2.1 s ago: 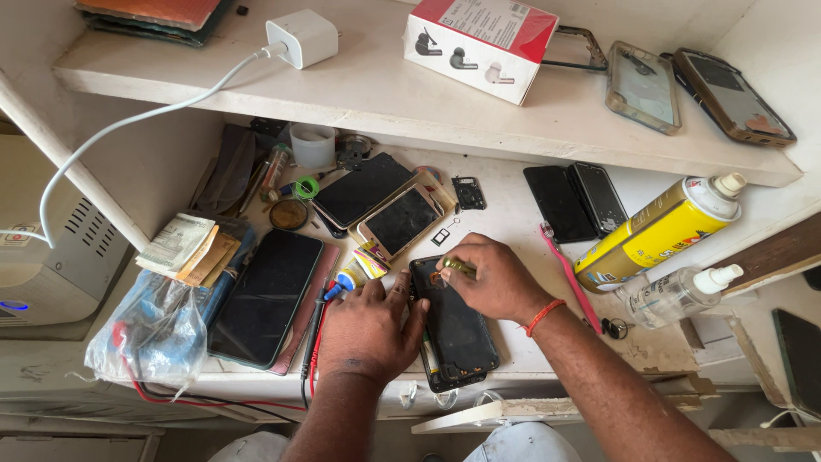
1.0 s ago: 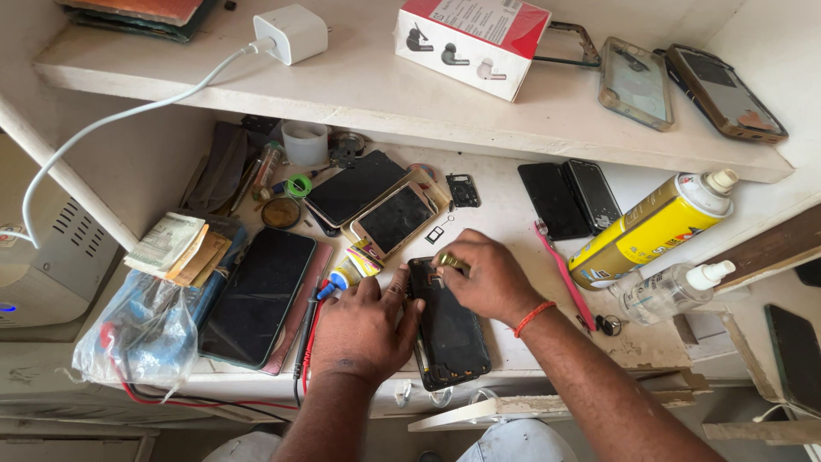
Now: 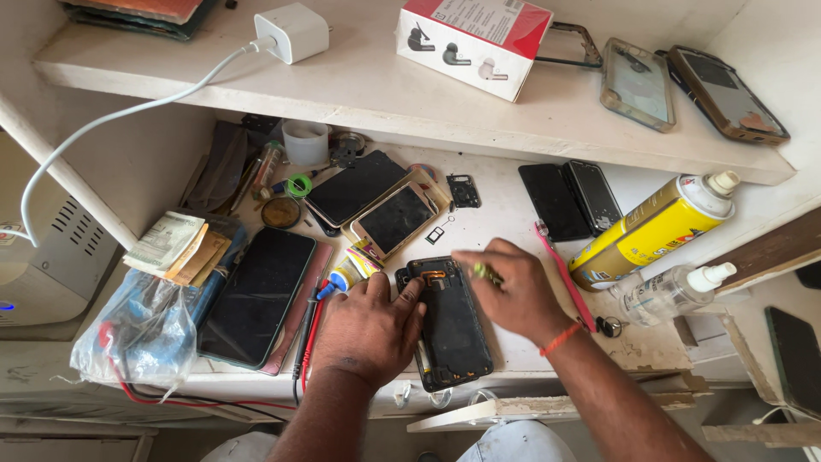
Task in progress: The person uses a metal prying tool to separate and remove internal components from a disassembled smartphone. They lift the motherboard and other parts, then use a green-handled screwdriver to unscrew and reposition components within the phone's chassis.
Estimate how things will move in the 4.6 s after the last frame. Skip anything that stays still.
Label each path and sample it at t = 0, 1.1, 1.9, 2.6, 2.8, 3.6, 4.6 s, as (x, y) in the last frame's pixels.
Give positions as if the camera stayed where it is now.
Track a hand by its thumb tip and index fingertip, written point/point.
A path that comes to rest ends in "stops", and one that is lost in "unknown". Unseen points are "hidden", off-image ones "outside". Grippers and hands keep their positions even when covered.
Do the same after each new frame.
green-handled screwdriver: (485, 272) (451, 271) (451, 291) (490, 261) (492, 272) (526, 279) (495, 204)
black phone back cover with orange flex cable: (452, 321) (452, 321) (452, 321) (454, 318) (454, 318) (495, 316) (515, 303)
left hand: (422, 312)/(417, 277) (419, 312)/(416, 280) (419, 311)/(413, 280) (421, 312)/(414, 264) (422, 311)/(400, 258) (414, 307)/(390, 260) (406, 315)/(387, 266)
right hand: (473, 277)/(453, 255) (432, 276)/(449, 281) (448, 294)/(435, 274) (462, 275)/(458, 269) (464, 285)/(475, 292) (504, 291)/(518, 306) (478, 211)/(486, 214)

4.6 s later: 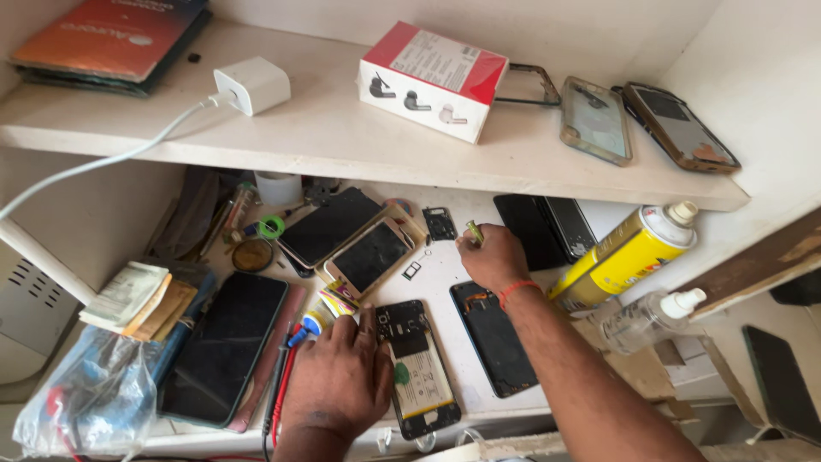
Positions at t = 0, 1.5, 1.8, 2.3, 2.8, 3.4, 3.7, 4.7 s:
green-handled screwdriver: (475, 232) (460, 218) (455, 203) (443, 204) (430, 205) (420, 205) (424, 211) (450, 307)
right hand: (457, 240)/(466, 243) (448, 231)/(449, 222) (445, 209)/(441, 207) (436, 201)/(430, 203) (440, 213)/(432, 183) (440, 219)/(435, 188) (446, 217)/(439, 196) (455, 309)/(447, 303)

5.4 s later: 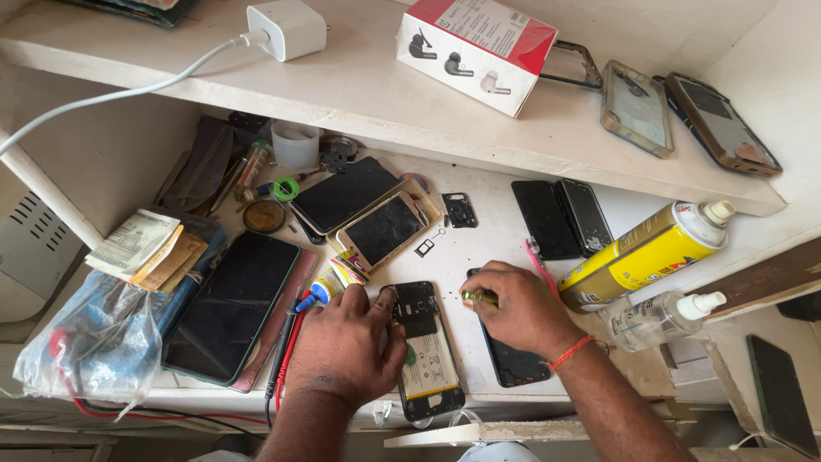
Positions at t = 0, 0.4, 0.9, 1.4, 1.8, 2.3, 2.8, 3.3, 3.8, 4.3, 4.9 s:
green-handled screwdriver: (478, 298) (471, 300) (461, 300) (441, 276) (436, 275) (432, 279) (439, 273) (496, 254) (481, 283) (473, 285) (469, 285)
right hand: (467, 302)/(466, 294) (466, 305)/(463, 297) (463, 301)/(462, 294) (431, 287)/(435, 280) (424, 286)/(428, 281) (426, 289)/(427, 282) (426, 283)/(434, 279) (533, 238)/(484, 248) (473, 277)/(512, 253) (458, 286)/(504, 253) (456, 287)/(491, 255)

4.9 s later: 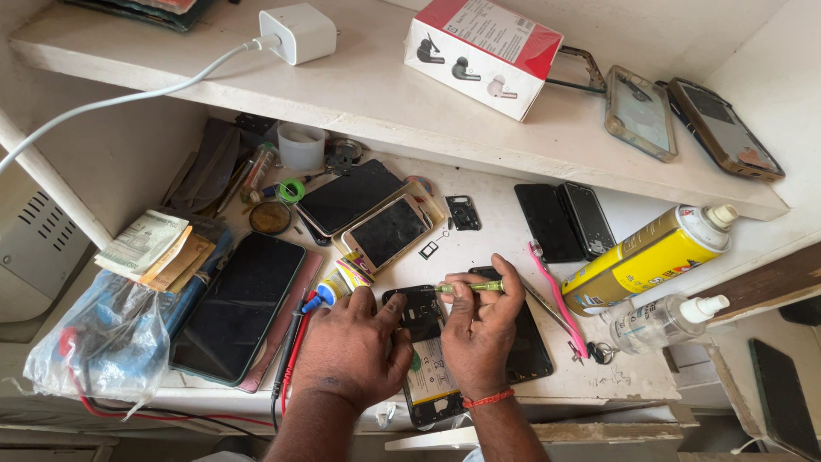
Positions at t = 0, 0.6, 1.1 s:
green-handled screwdriver: (472, 287) (472, 287) (444, 260)
right hand: (459, 289)/(495, 257) (459, 288)/(494, 256) (433, 261)/(435, 224)

